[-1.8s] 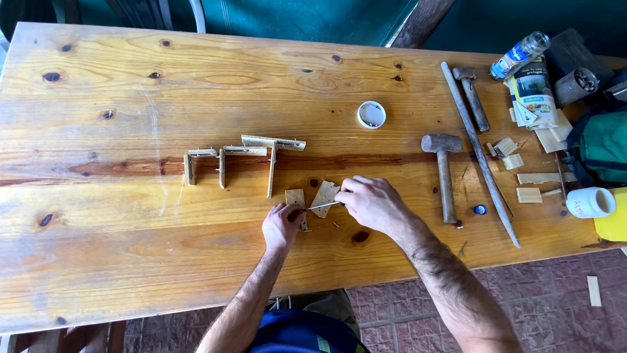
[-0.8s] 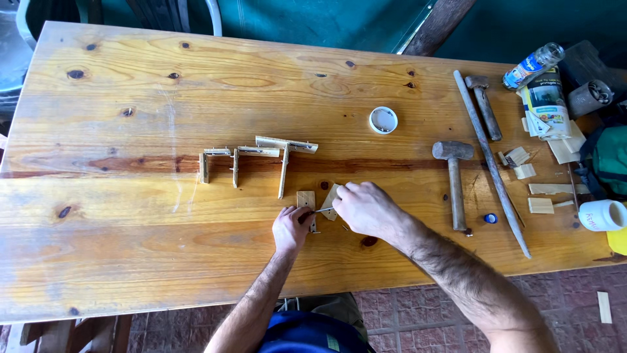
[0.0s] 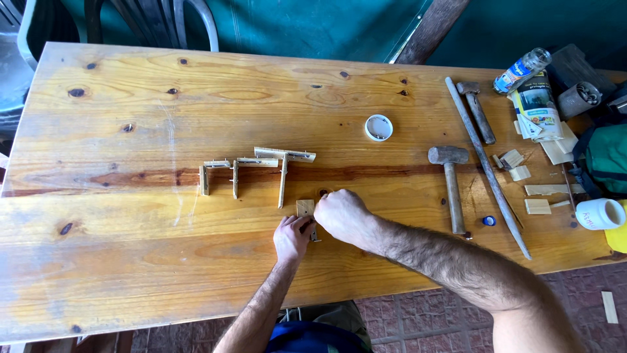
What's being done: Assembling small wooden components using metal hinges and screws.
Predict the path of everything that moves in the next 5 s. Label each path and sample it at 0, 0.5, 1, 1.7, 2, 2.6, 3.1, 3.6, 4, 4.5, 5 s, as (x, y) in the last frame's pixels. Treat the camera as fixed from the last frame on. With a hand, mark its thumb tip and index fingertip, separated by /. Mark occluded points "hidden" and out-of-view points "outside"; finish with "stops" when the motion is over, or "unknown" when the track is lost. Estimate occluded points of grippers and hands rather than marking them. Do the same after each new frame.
black-handled screwdriver: (323, 219) (325, 219) (327, 219) (360, 224) (355, 227) (349, 236) (341, 238) (337, 236) (336, 235) stops
small wooden piece with metal hinge: (307, 216) (306, 216) (307, 224) (311, 238) (308, 237) stops
left hand: (316, 225)/(312, 219) (315, 224)/(311, 219) (301, 213)/(310, 197) (296, 242)/(301, 219) (303, 235)/(292, 221) (302, 232)/(293, 227) stops
right hand: (332, 213)/(335, 215) (331, 218)/(332, 221) (343, 214)/(339, 212) (371, 229)/(376, 221) (364, 231)/(369, 225) (359, 245)/(352, 232) (357, 245)/(353, 241) (352, 240)/(350, 238) (350, 240)/(352, 238) (352, 234)/(349, 236) (339, 236)/(346, 239)

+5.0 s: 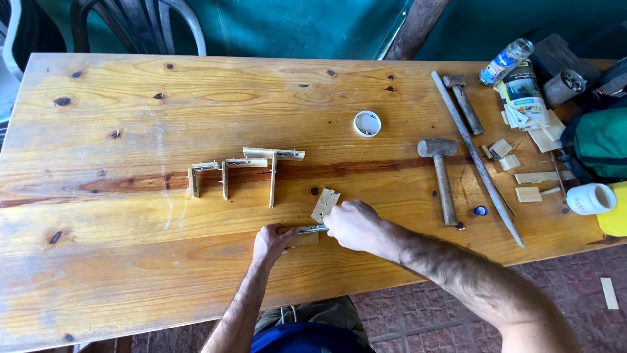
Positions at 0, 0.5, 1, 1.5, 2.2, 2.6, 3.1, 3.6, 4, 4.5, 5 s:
right hand: (333, 233)/(340, 236) (333, 231)/(349, 238) (330, 230)/(342, 223) (330, 237)/(333, 227) (334, 225)/(331, 226) (335, 222)/(335, 224) (330, 236)/(331, 224) (335, 233)/(342, 234) (321, 234)/(337, 242) (336, 231)/(338, 234) (335, 235)/(341, 241)

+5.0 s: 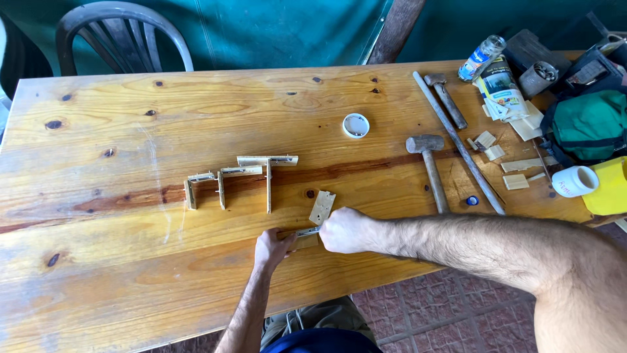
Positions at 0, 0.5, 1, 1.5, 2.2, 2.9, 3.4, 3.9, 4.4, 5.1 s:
black-handled screwdriver: (317, 230) (325, 227) (329, 228) (321, 229) (336, 228) (327, 222) (323, 228) (335, 209) (338, 215) (311, 215)
right hand: (333, 233)/(339, 239) (347, 229)/(349, 232) (330, 242)/(343, 234) (323, 230)/(341, 243) (341, 234)/(352, 234) (344, 218)/(342, 220) (342, 222)/(340, 223) (356, 216)/(352, 205) (333, 238)/(338, 230) (320, 229)/(317, 226)

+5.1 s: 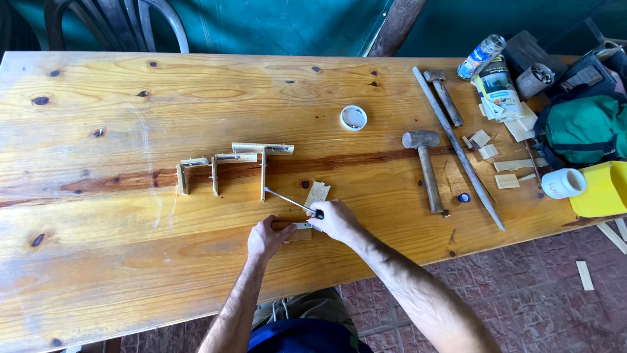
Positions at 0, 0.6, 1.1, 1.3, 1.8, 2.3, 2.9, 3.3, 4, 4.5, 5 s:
black-handled screwdriver: (304, 207) (296, 216) (294, 217) (304, 210) (344, 205) (349, 212) (346, 217) (323, 217) stops
small wooden piece with metal hinge: (297, 230) (292, 229) (293, 231) (296, 232) (299, 230) (308, 225) stops
left hand: (292, 227)/(281, 224) (295, 229)/(283, 223) (297, 234)/(287, 225) (295, 233)/(286, 224) (297, 233)/(286, 220) (312, 228)/(311, 219) (309, 227)/(306, 222) stops
right hand: (313, 221)/(310, 218) (311, 224)/(306, 223) (308, 229)/(304, 221) (313, 225)/(311, 212) (352, 216)/(350, 207) (358, 218)/(354, 211) (354, 225)/(353, 217) (337, 212)/(339, 217) (335, 210)/(336, 213) (333, 214)/(334, 216) (332, 219)/(337, 217)

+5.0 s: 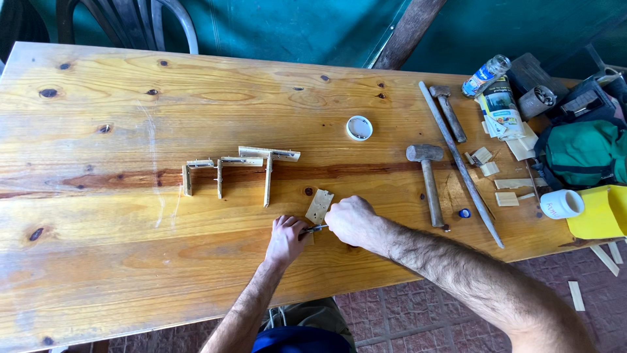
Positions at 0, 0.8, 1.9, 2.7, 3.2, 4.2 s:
black-handled screwdriver: (324, 226) (341, 223) (348, 233) (350, 226) (348, 224) (345, 230)
left hand: (308, 235)/(307, 228) (293, 248)/(287, 223) (293, 228)/(287, 224) stops
right hand: (334, 229)/(339, 227) (342, 228)/(345, 215) (354, 244)/(359, 232) (358, 230)/(360, 223) (358, 227)/(362, 223) (345, 240)/(356, 242)

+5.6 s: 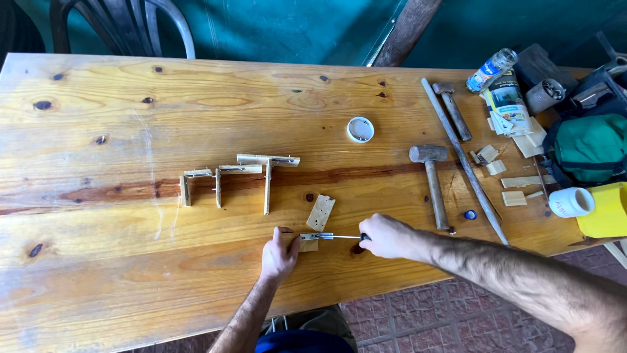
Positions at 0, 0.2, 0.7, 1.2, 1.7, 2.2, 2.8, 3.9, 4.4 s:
right hand: (362, 241)/(371, 243) (369, 235)/(367, 230) (360, 260)/(373, 247) (353, 240)/(363, 255) (351, 238)/(364, 256) (347, 236)/(359, 255) (350, 246)/(366, 259) (354, 239)/(366, 234) (362, 238)/(364, 234)

